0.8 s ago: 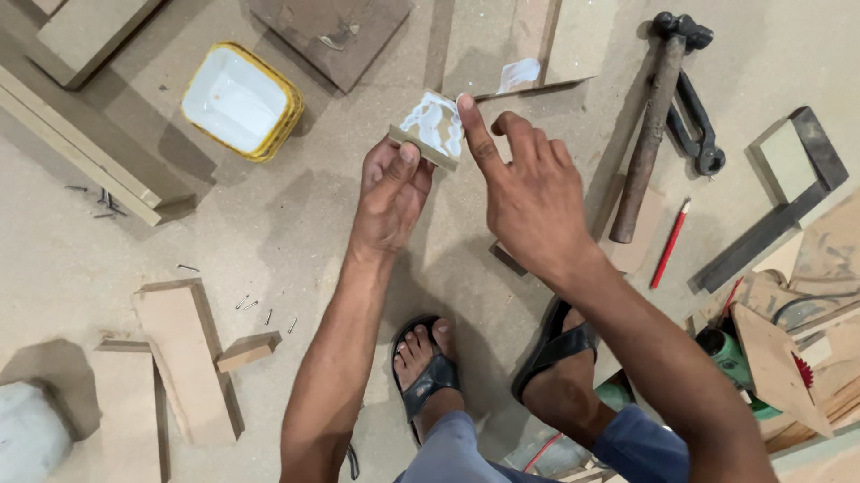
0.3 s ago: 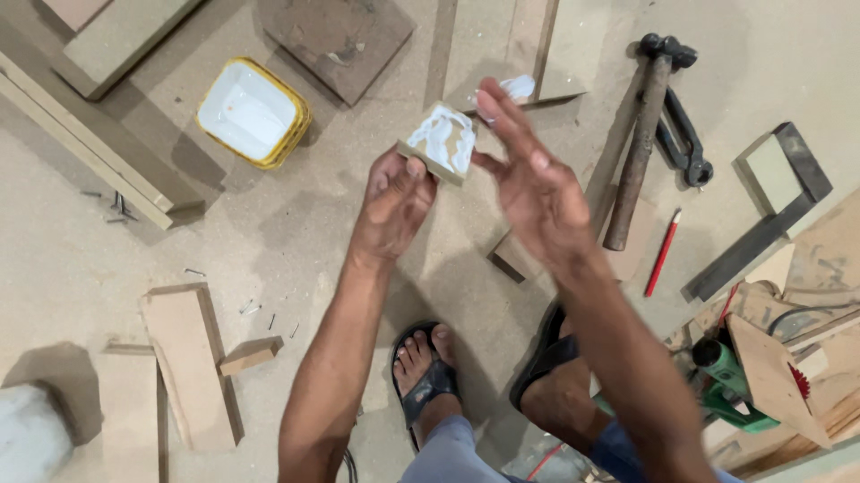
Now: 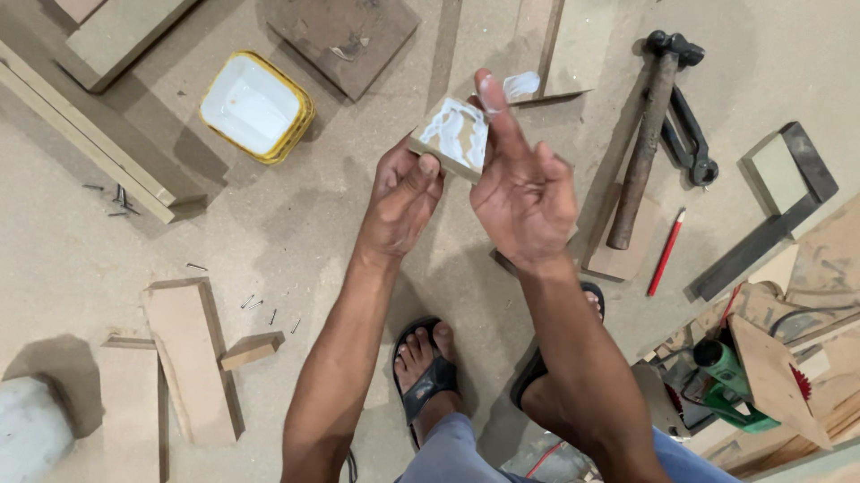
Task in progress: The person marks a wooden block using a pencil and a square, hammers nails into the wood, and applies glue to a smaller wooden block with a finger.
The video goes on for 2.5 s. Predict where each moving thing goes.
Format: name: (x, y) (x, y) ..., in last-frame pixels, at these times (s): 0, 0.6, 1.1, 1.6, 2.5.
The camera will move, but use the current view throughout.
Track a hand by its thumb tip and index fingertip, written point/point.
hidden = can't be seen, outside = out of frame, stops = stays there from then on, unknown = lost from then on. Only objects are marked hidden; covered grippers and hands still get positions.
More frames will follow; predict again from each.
small glue-coated wooden block: (451, 137) (439, 136) (462, 149) (468, 149) (497, 145)
left hand: (426, 159)/(453, 127) (416, 160)/(442, 126) (443, 181)/(460, 121) (449, 180)/(464, 116) (493, 180)/(487, 103)
right hand: (542, 153)/(488, 110) (517, 204)/(485, 153) (545, 196)/(502, 150) (526, 200)/(529, 136) (575, 195)/(590, 145)

